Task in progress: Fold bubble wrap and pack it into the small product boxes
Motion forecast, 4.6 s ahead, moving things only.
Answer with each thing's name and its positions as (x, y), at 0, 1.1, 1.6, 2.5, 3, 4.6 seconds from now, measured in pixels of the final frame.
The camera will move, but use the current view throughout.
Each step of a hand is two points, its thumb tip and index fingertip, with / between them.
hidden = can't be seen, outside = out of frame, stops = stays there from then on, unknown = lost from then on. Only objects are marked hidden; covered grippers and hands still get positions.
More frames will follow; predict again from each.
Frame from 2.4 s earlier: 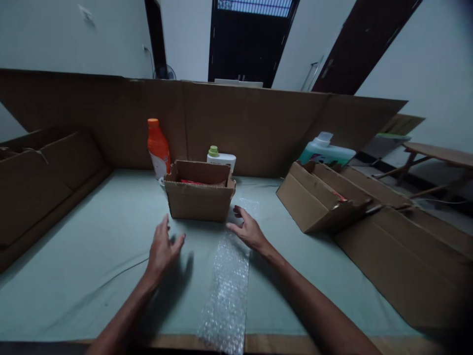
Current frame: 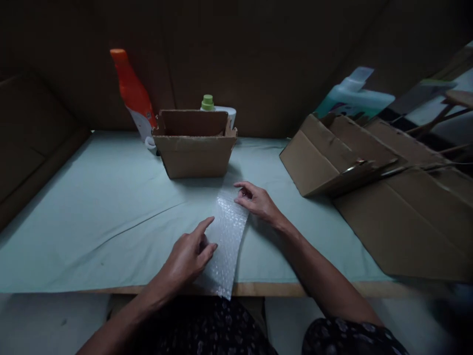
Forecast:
long bubble wrap strip: (225, 240) (217, 241) (222, 234) (219, 227) (216, 225) (211, 230)
left hand: (212, 245)/(213, 219) (193, 275)/(202, 258) (195, 279)/(198, 233) (207, 251)/(213, 227) (207, 246)/(213, 221) (200, 241)/(201, 205)
right hand: (236, 199)/(231, 188) (229, 291)/(216, 283) (233, 265)/(227, 269) (233, 254)/(227, 243) (229, 245)/(222, 232) (227, 234)/(216, 228)

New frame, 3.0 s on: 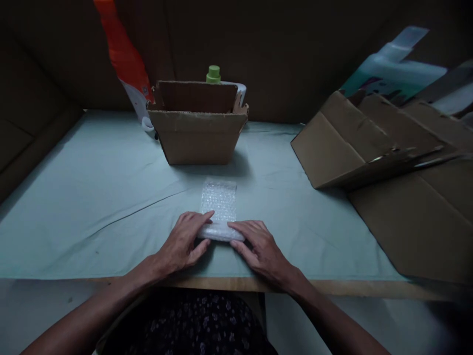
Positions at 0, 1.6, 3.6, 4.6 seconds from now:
long bubble wrap strip: (219, 215) (212, 221) (160, 175) (160, 175)
small cardboard box with red packets: (198, 128) (198, 128) (198, 128) (296, 216)
left hand: (208, 238)/(216, 212) (201, 235)/(203, 194) (131, 209)/(96, 180) (245, 219)/(239, 185)
right hand: (232, 237)/(225, 224) (231, 226)/(218, 219) unknown

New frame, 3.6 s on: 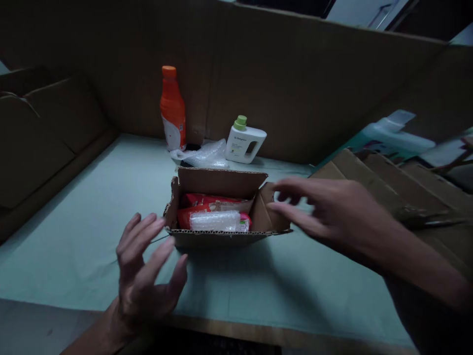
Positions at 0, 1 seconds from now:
small cardboard box with red packets: (222, 217) (331, 269)
left hand: (179, 247)/(177, 227) (273, 264)/(266, 227)

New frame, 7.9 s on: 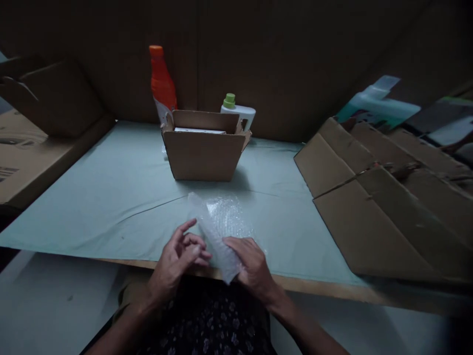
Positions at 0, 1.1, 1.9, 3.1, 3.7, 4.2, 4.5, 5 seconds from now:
wide bubble wrap sheet: (220, 232) (247, 235) (250, 243) (220, 223) (227, 226) (219, 230) (214, 226) (209, 215)
left hand: (196, 240)/(190, 218) (217, 221)/(219, 204) (214, 238)/(227, 234) (201, 228)/(200, 202) (217, 229)/(223, 217) (204, 220)/(221, 214) (200, 248)/(215, 235) (204, 234)/(210, 228)
right hand: (231, 259)/(220, 244) (275, 261)/(285, 236) (274, 283)/(266, 266) (250, 221)/(243, 220) (243, 234)/(235, 229) (241, 249)/(234, 232) (247, 259)/(231, 245) (229, 233)/(223, 226)

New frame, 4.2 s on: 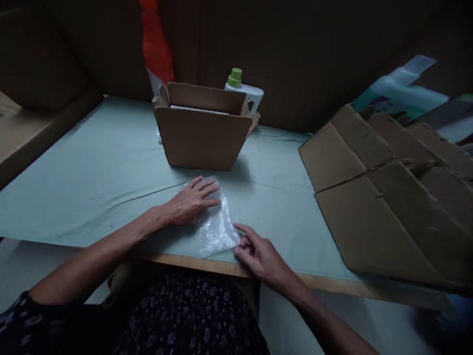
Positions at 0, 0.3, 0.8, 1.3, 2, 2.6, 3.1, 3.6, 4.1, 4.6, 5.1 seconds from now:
small cardboard box with white carton: (205, 130) (205, 130) (205, 130) (205, 130) (205, 130) (205, 130) (209, 127) (208, 124) (205, 132) (262, 160) (321, 154)
wide bubble wrap sheet: (216, 222) (212, 218) (208, 207) (208, 202) (208, 210) (251, 152) (244, 122) (241, 122) (357, 152) stops
left hand: (201, 211)/(218, 206) (196, 240)/(212, 228) (200, 227)/(206, 220) (202, 228)/(206, 205) (198, 210)/(199, 183) (200, 151)/(198, 118) (188, 120)/(198, 115) (188, 120)/(198, 109) (180, 149)/(172, 127) (222, 175)/(218, 147) (277, 178)/(280, 155)
right hand: (239, 244)/(232, 225) (244, 253)/(229, 239) (227, 227)/(221, 219) (218, 222)/(208, 217) (210, 212)/(213, 202) (264, 137)/(259, 122) (240, 111)/(240, 111) (237, 117)/(234, 116) (233, 151)/(235, 140) (288, 187)/(287, 183) (305, 202)/(320, 183)

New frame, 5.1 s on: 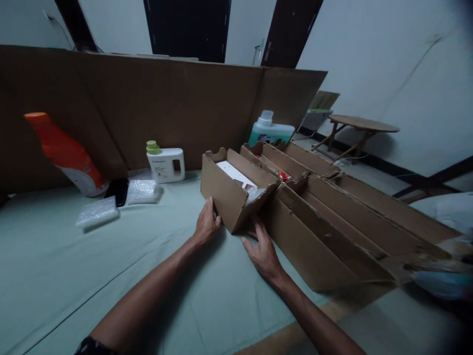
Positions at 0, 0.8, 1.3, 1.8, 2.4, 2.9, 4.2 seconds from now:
small cardboard box with white carton: (235, 190) (242, 178) stops
small cardboard box with red and white pouch: outside outside outside outside (30, 303) (46, 312) (13, 314)
small bubble wrap piece: (143, 191) (143, 191) (143, 191) (143, 191) (143, 191) (154, 194) (143, 220)
left hand: (218, 217)/(214, 195) (184, 302)/(189, 269) outside outside outside outside outside
right hand: (244, 235)/(249, 212) (215, 252)/(212, 237) (114, 275)/(99, 263) (111, 279)/(98, 267) (141, 224)/(141, 215) (163, 198)/(158, 193) (110, 255)/(102, 246)

